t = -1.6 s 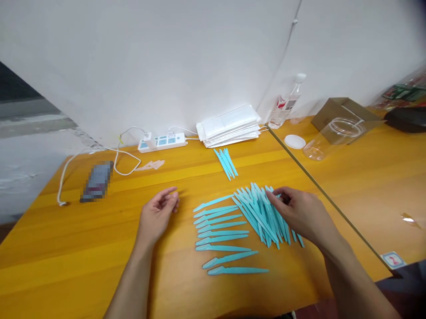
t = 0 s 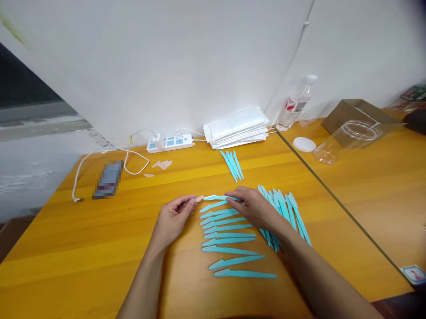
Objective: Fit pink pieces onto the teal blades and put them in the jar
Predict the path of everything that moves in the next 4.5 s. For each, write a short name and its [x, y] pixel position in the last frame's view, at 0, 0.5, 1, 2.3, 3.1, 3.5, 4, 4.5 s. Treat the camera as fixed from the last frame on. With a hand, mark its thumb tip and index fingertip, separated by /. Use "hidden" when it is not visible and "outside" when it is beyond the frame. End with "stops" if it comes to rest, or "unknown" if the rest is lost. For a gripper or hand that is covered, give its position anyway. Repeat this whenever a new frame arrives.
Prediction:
teal blade: [224, 198] [229, 208] hidden hidden hidden hidden hidden hidden
teal blade: [238, 165] [238, 165] [238, 165] [238, 182] [219, 199] [274, 219] hidden hidden
translucent pink cap: [198, 198] [216, 202] hidden hidden hidden hidden hidden hidden
translucent pink cap: [148, 175] [148, 175] [148, 175] [190, 193] [205, 197] [266, 199] hidden hidden
left hand: [196, 202]/[197, 199] [209, 205]/[209, 197] [183, 192]/[181, 184] [190, 195]/[191, 195] [201, 197]/[198, 198] [205, 199]/[202, 190] [164, 175]/[162, 172] [164, 173]/[163, 174]
right hand: [229, 199]/[227, 204] [238, 210]/[237, 217] [266, 188]/[272, 187] [241, 187]/[241, 188] [226, 200]/[238, 209] [270, 211]/[268, 215] [242, 167]/[247, 167] [242, 168]/[242, 169]

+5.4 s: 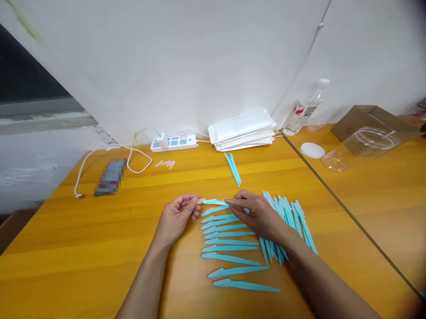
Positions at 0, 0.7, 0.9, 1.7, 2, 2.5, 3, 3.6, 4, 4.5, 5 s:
teal blade: [221, 203] [288, 225] hidden hidden hidden hidden hidden hidden hidden hidden hidden
teal blade: [236, 168] [236, 168] [236, 168] [240, 170] [234, 185] [226, 203] [226, 205] [273, 225] hidden hidden hidden
teal blade: hidden hidden hidden hidden [237, 168] [237, 168] [237, 168] [237, 168] [237, 168] [238, 170] [243, 182]
translucent pink cap: [201, 201] [276, 205] hidden hidden hidden hidden hidden hidden hidden hidden hidden
translucent pink cap: hidden hidden hidden [159, 166] [184, 190] [209, 199] [208, 201] hidden hidden hidden hidden
translucent pink cap: hidden hidden hidden hidden hidden hidden hidden hidden [169, 162] [180, 173] [195, 186]
left hand: [198, 199]/[198, 200] [200, 197]/[197, 191] [197, 197]/[194, 190] [159, 169]/[156, 166] [184, 187]/[182, 184] [206, 201]/[204, 199] [202, 200]/[198, 196] [214, 206]/[209, 195] [184, 187]/[181, 181] [175, 165]/[173, 166] [192, 183]/[190, 181]
right hand: [232, 207]/[222, 206] [287, 229]/[285, 223] [282, 228]/[284, 226] [242, 172]/[241, 175] [243, 190]/[243, 193] [237, 206]/[239, 212] [242, 211]/[242, 216] [265, 224]/[266, 234] [265, 187]/[270, 188] [238, 172]/[240, 172] [243, 183]/[241, 187]

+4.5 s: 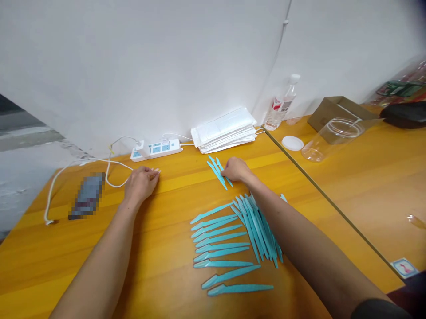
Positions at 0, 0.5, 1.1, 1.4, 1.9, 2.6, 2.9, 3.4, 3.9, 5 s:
teal blade: [224, 172] [227, 187] [206, 210] [212, 211] [228, 214] hidden hidden hidden hidden hidden
teal blade: hidden hidden [216, 172] [216, 172] [216, 172] [216, 172] [216, 170] [219, 181] [205, 210] hidden
teal blade: hidden hidden [217, 178] [217, 178] [217, 178] [217, 178] [217, 178] [217, 178] [217, 178] [213, 170]
translucent pink cap: [162, 184] [178, 197] [188, 206] [182, 206] [215, 206] hidden hidden hidden hidden hidden
translucent pink cap: hidden [147, 175] [147, 175] [147, 175] [147, 175] [147, 175] [149, 171] [159, 196] [179, 209] hidden
left hand: [159, 174]/[158, 175] [176, 193]/[176, 190] [186, 206]/[183, 199] [178, 204]/[180, 209] [196, 208]/[197, 203] [149, 185]/[147, 182] [151, 175]/[151, 173] [163, 192]/[162, 186] [178, 205]/[177, 201] [152, 174]/[145, 171]
right hand: [225, 173]/[227, 173] [229, 187]/[227, 190] [219, 212]/[221, 219] [223, 213]/[225, 219] [239, 216]/[243, 224] [225, 173]/[231, 171] [220, 176]/[222, 173] [223, 186]/[222, 186] [215, 211]/[217, 212] [215, 170]/[219, 167]

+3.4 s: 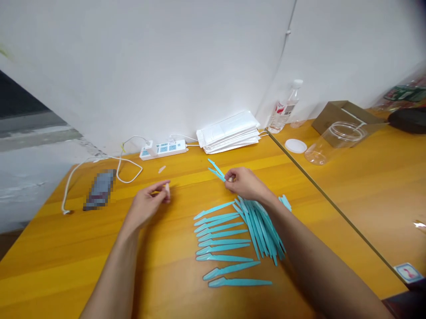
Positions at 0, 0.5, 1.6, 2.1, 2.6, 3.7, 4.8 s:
clear plastic jar: [333, 144] [333, 144] [333, 144] [333, 144] [333, 144] [321, 140] [213, 186]
teal blade: [222, 178] [209, 203] hidden hidden hidden hidden hidden
teal blade: [217, 168] [217, 168] [217, 169] [213, 188] [211, 207] hidden hidden
teal blade: [214, 209] [214, 209] [214, 209] [214, 209] [214, 209] [218, 210] [180, 216]
translucent pink cap: [167, 189] [186, 200] hidden hidden hidden hidden hidden
translucent pink cap: [162, 169] [162, 169] [162, 169] [181, 187] [195, 202] hidden hidden
left hand: [170, 188]/[169, 183] [184, 199]/[182, 196] [160, 171]/[153, 168] [183, 187]/[183, 182] [195, 200]/[192, 199] [214, 208]/[217, 205] [177, 218]/[179, 212]
right hand: [227, 184]/[225, 184] [218, 206]/[220, 207] [219, 170]/[223, 167] [220, 189]/[220, 193] [218, 206]/[221, 212] [295, 139]/[303, 131] [206, 200]/[215, 169]

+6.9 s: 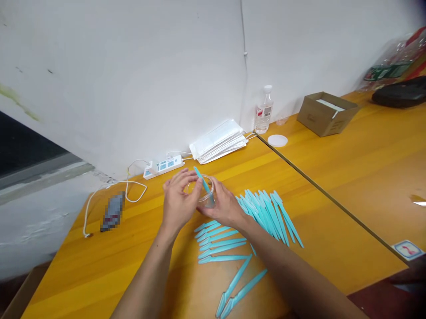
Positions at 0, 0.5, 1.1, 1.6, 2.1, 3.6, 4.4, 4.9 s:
teal blade: [207, 225] [214, 221] [159, 199] [187, 176] [211, 185] hidden hidden hidden
teal blade: [209, 229] [209, 229] [209, 229] [209, 229] [209, 229] [187, 187] [196, 190] hidden
teal blade: [214, 232] [214, 232] [214, 232] [214, 232] [214, 232] [214, 232] [208, 233] [186, 191]
left hand: [199, 179]/[199, 179] [211, 225]/[214, 220] [166, 206]/[151, 189] [189, 180]/[182, 166] [188, 192]/[191, 192] [183, 182]/[183, 178] [195, 238]/[198, 235] [185, 190]/[184, 187]

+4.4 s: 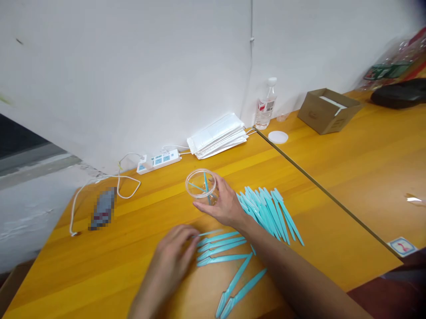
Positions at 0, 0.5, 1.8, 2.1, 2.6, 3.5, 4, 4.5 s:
teal blade: [210, 233] [186, 189] hidden hidden hidden hidden hidden hidden
teal blade: [219, 237] [219, 237] [200, 182] hidden hidden hidden hidden hidden
teal blade: [222, 243] [222, 243] [222, 243] [226, 240] [151, 186] hidden hidden hidden
teal blade: [221, 249] [221, 249] [221, 249] [221, 249] [221, 249] [215, 239] [191, 188] hidden
teal blade: [224, 259] [224, 259] [224, 259] [224, 259] [224, 259] [224, 259] [224, 259] [200, 245]
left hand: [195, 238]/[198, 235] [185, 187]/[183, 183] [186, 204]/[184, 201] [221, 242]/[228, 241] [166, 194]/[161, 185] [206, 245]/[213, 241] [182, 192]/[178, 186] [198, 251]/[202, 247]

